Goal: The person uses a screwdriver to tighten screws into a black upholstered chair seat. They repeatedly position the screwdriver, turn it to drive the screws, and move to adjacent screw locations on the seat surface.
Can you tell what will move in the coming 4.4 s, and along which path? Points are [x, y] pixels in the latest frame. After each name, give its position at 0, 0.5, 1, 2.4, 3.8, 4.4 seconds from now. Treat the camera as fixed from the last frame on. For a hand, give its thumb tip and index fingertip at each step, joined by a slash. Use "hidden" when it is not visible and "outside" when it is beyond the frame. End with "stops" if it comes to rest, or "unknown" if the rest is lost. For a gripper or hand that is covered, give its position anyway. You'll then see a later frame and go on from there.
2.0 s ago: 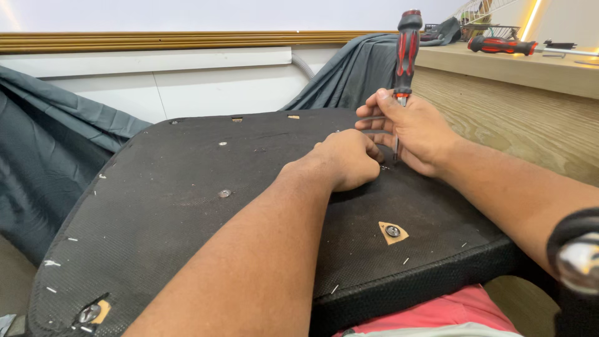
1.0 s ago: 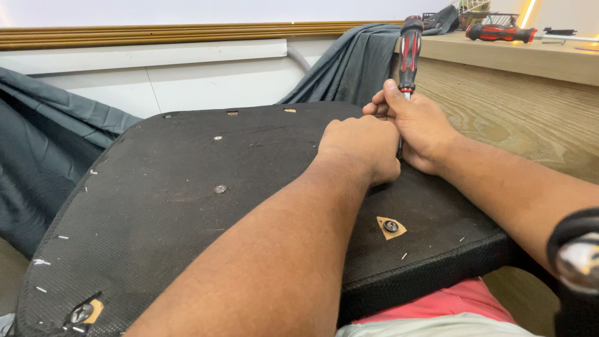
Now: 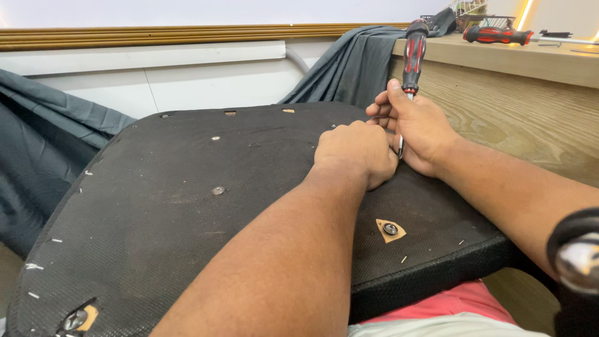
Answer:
red and black screwdriver: [410, 84] [394, 81] [273, 88] [235, 86] [318, 87] [281, 94]
black screw: hidden [326, 148] hidden [207, 180] hidden [217, 183]
black screw: hidden hidden [300, 172] [300, 172] [300, 172] [269, 174]
left hand: [387, 152]/[376, 152] [316, 137]/[306, 136] [229, 139]/[240, 149] [216, 153]/[218, 146] [305, 179]/[296, 175] [212, 165]/[218, 161]
right hand: [395, 82]/[380, 103] [380, 66]/[371, 100] [249, 94]/[250, 134] [224, 115]/[212, 128] [306, 101]/[296, 111] [271, 117]/[263, 130]

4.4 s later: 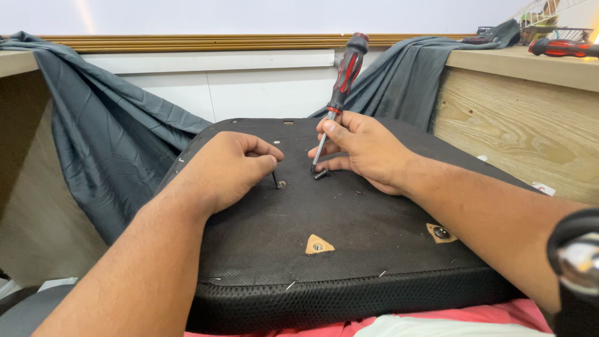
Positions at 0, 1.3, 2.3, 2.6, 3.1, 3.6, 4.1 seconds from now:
red and black screwdriver: [337, 101] [288, 91] [289, 93] [295, 91] [292, 92] [297, 97] [292, 89]
black screw: [275, 179] hidden hidden hidden [286, 175] stops
left hand: [272, 163]/[277, 160] [288, 179]/[275, 176] [289, 178]/[276, 175] [292, 175]/[277, 177] [278, 168]/[274, 157] [276, 176]/[278, 181] [272, 174]/[277, 175]
right hand: [326, 122]/[318, 134] [283, 127]/[280, 132] [285, 139]/[283, 140] [285, 139]/[274, 140] [285, 132]/[275, 139] [290, 131]/[284, 144] [286, 137]/[282, 139]

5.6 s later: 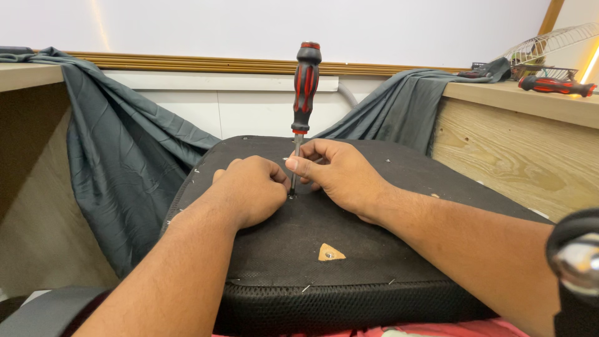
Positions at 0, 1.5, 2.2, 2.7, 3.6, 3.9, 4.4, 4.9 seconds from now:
left hand: [278, 192]/[285, 194] [281, 191]/[285, 193] [279, 192]/[287, 195] [279, 192]/[286, 194] [284, 187]/[288, 189] [297, 189]/[285, 183] [284, 195]/[280, 173] [287, 197]/[281, 184]

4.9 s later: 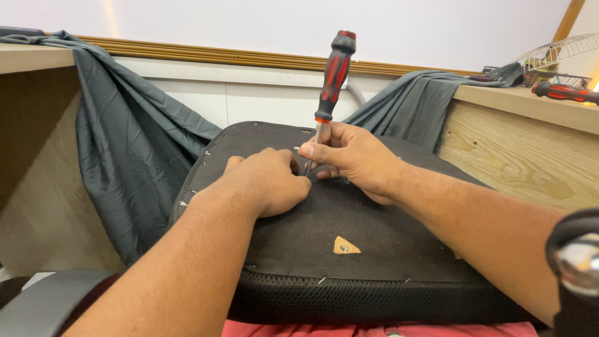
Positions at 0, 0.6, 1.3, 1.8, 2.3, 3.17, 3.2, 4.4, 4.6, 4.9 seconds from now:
right hand: [306, 146]/[309, 150] [316, 139]/[304, 146] [310, 148]/[307, 153] [311, 147]/[304, 157] [311, 149]/[298, 148] [312, 149]/[297, 149] [313, 148]/[296, 147] [309, 151]/[302, 155] [310, 149]/[299, 155] [314, 148]/[297, 148]

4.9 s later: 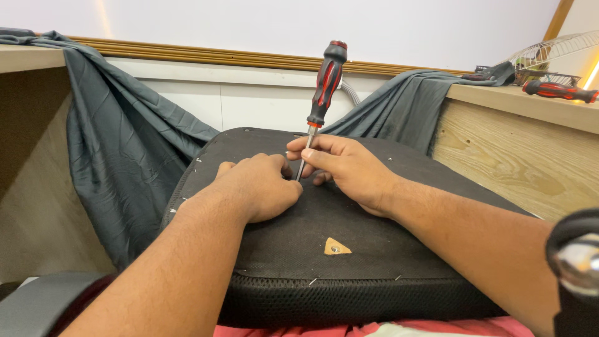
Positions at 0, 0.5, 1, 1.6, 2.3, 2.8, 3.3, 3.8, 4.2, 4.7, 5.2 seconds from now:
left hand: [292, 190]/[286, 175] [292, 192]/[288, 179] [294, 190]/[294, 179] [295, 188]/[287, 189] [295, 190]/[287, 193] [298, 189]/[289, 190] [297, 188]/[290, 188] [296, 190]/[287, 190] [285, 189]/[292, 186] [298, 193]/[293, 189] [307, 194]/[295, 190]
right hand: [305, 150]/[289, 150] [301, 150]/[299, 162] [300, 153]/[299, 157] [302, 148]/[287, 148] [302, 150]/[288, 150] [304, 154]/[288, 153] [300, 153]/[297, 159] [303, 152]/[289, 153] [302, 152]/[293, 153] [298, 150]/[297, 156] [309, 147]/[297, 147]

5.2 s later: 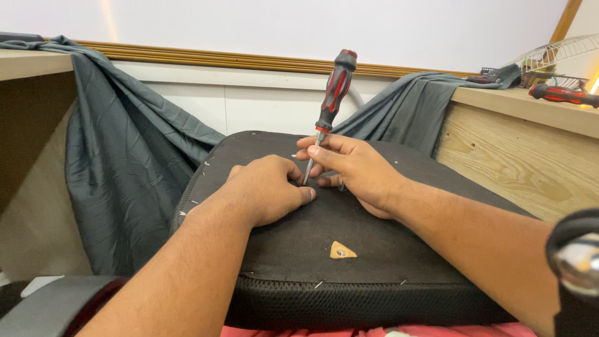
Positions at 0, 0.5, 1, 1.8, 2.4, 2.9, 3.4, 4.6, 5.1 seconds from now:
right hand: [314, 151]/[302, 150] [316, 145]/[306, 149] [314, 146]/[300, 152] [316, 149]/[301, 152] [311, 150]/[304, 157] [310, 151]/[306, 157] [311, 149]/[305, 159] [313, 151]/[300, 153] [307, 151]/[307, 164]

